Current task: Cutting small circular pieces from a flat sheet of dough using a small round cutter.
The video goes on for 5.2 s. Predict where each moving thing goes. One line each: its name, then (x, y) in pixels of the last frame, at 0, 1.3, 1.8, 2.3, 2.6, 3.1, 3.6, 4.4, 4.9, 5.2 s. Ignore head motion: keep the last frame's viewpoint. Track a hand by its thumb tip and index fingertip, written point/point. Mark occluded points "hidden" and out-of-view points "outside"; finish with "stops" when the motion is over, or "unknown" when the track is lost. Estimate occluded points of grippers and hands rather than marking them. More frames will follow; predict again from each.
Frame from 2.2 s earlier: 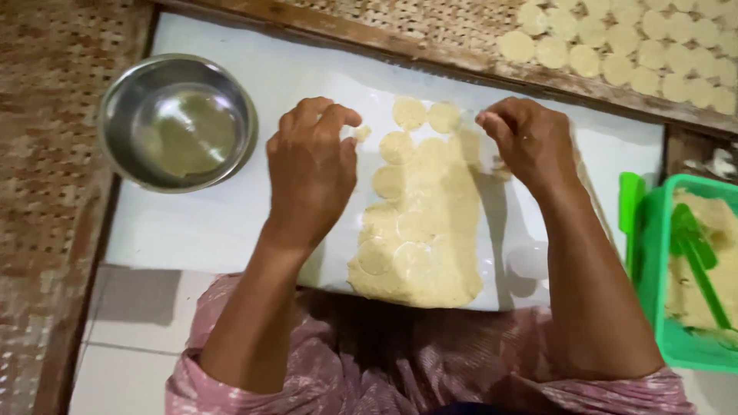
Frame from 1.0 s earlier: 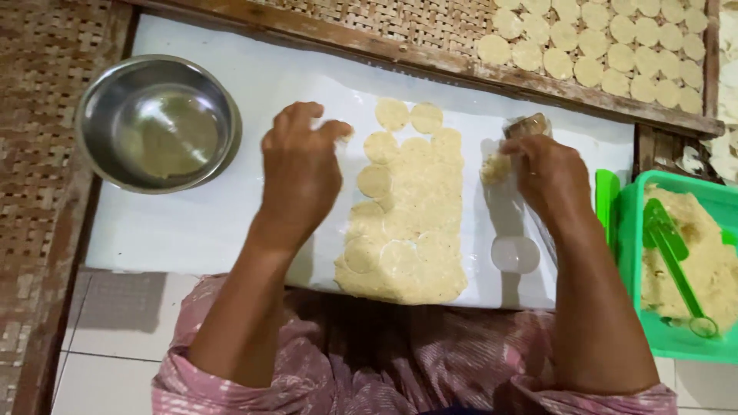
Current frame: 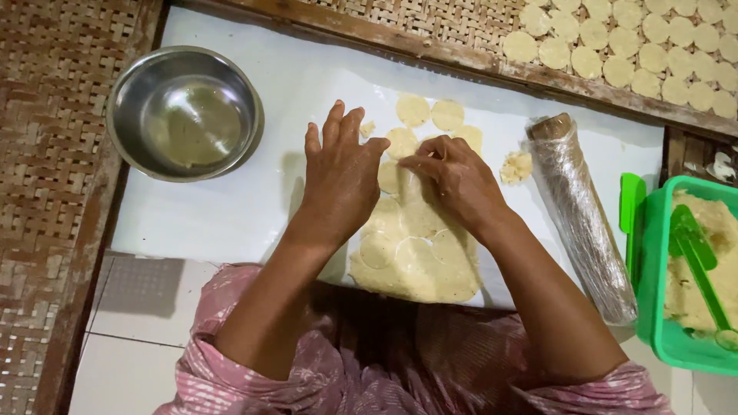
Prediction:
left hand: (362, 172)/(381, 149) (367, 171)/(384, 150) (368, 172)/(383, 150) (373, 170)/(385, 150) (376, 171)/(385, 152) (376, 170)/(386, 152) (376, 172)/(386, 150) stops
right hand: (425, 169)/(408, 167) (427, 169)/(422, 169) (427, 170)/(427, 164) (438, 178)/(434, 168) (507, 162)/(494, 151) (548, 157)/(527, 154) (519, 160)/(504, 158) (494, 156)/(486, 154) (501, 165)/(498, 164) (487, 174)/(491, 172)

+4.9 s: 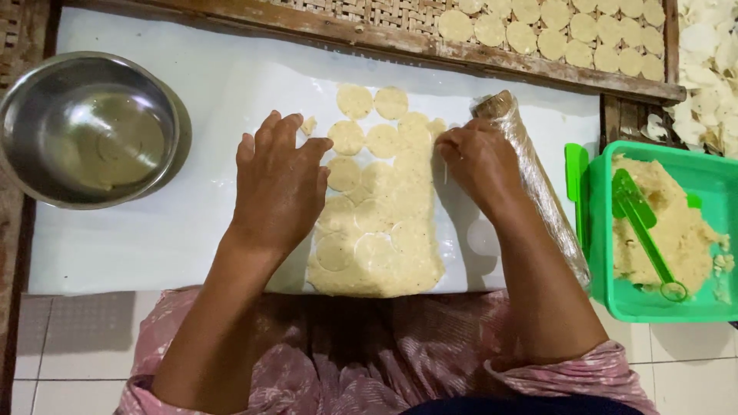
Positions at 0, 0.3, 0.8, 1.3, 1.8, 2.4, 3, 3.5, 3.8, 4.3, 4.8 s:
strip of excess dough trimmings: hidden hidden (428, 150) (453, 172) (435, 189) (441, 206) (430, 220) (454, 219) (450, 236) (439, 221) (436, 238)
right hand: (446, 148)/(443, 146) (433, 157)/(437, 155) (436, 156)/(431, 139) (480, 170)/(467, 161) (442, 191)/(442, 182) (461, 210)/(458, 206) (441, 229)/(441, 214) (477, 221)/(465, 208) (471, 239)/(460, 230) (473, 227)/(455, 217) (445, 251)/(440, 226)

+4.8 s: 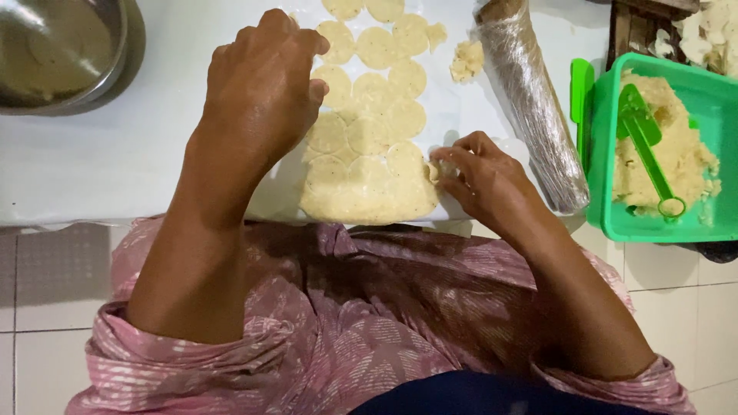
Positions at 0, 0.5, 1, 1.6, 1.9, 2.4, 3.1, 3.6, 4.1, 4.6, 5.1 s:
strip of excess dough trimmings: (435, 174) (423, 209) (399, 220) (343, 259) (305, 292) (259, 105) (274, 30) (281, 68) (275, 48) stops
left hand: (316, 83)/(316, 47) (319, 86)/(322, 44) (366, 254)/(364, 236) (341, 237)/(356, 226) (330, 251)/(351, 236) (264, 133)/(272, 89) outside (259, 23)/(254, 33) (262, 84)/(298, 83) (326, 192)/(301, 143) (331, 189)/(334, 163)
right hand: (444, 188)/(439, 162) (437, 223)/(441, 206) (418, 266)/(419, 237) (363, 341)/(349, 312) (323, 388)/(303, 368) (340, 86)/(330, 56) outside (378, 8)/outside (431, 84)/(388, 33) (443, 137)/(416, 98) (452, 136)/(428, 91)

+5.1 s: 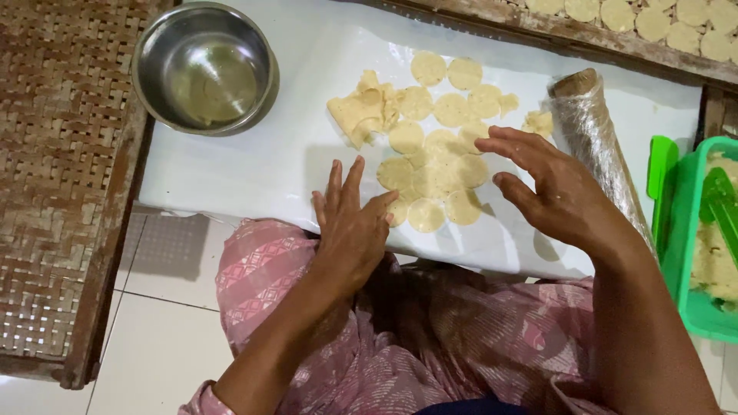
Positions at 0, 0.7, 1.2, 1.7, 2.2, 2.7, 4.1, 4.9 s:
left hand: (389, 216)/(395, 195) (412, 169)/(409, 175) (386, 165)/(390, 175) (393, 164)/(400, 163) (391, 162)/(392, 169) (403, 169)/(407, 174) (409, 201)/(413, 200) (400, 199)/(400, 198)
right hand: (499, 183)/(481, 144) (517, 179)/(505, 143) (521, 186)/(507, 149) (519, 188)/(506, 152) stops

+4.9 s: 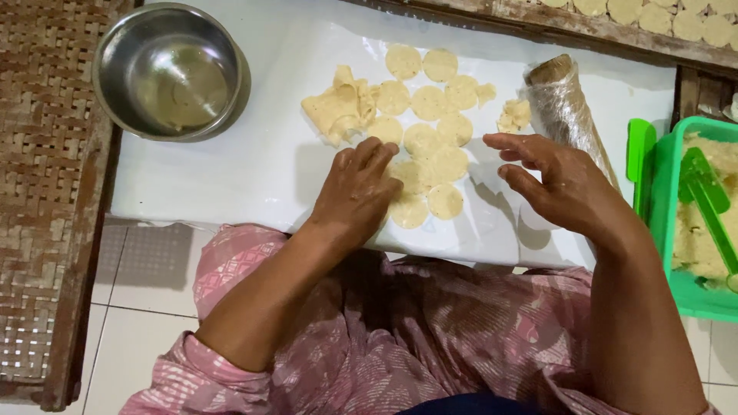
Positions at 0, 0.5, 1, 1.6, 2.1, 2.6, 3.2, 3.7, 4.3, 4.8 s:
left hand: (388, 192)/(389, 192) (394, 199)/(386, 200) (384, 158)/(370, 159) (361, 153)/(353, 154) (365, 154)/(356, 152) (369, 156)/(362, 153) (410, 125)/(404, 116) (347, 64)/(350, 57) (346, 83)/(359, 49) (366, 92)/(350, 91)
right hand: (508, 175)/(492, 144) (507, 176)/(493, 144) (505, 175)/(492, 143) (415, 203)/(403, 195) (408, 210)/(391, 198) (403, 184)/(400, 181) (426, 123)/(421, 113) (445, 129)/(432, 94) (480, 96)/(480, 34) (609, 91)/(637, 39)

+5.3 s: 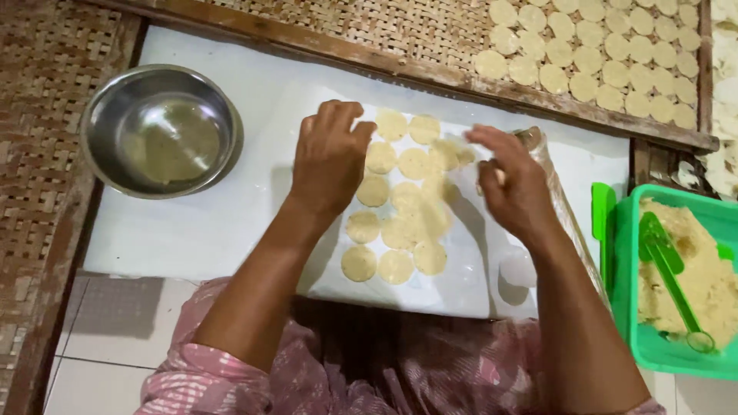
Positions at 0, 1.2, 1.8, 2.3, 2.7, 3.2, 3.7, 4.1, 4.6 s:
left hand: (361, 134)/(366, 134) (324, 122)/(334, 101) (342, 135)/(345, 119) (345, 138)/(346, 122) (345, 140)/(348, 123) (349, 142)/(352, 127) (349, 144)/(352, 128) stops
right hand: (487, 163)/(471, 133) (479, 186)/(457, 176) (468, 185)/(445, 170) (470, 181)/(454, 179) (461, 186)/(437, 166) (466, 184)/(440, 170) (435, 173)/(443, 171) (452, 178)/(448, 171) (444, 180)/(447, 175)

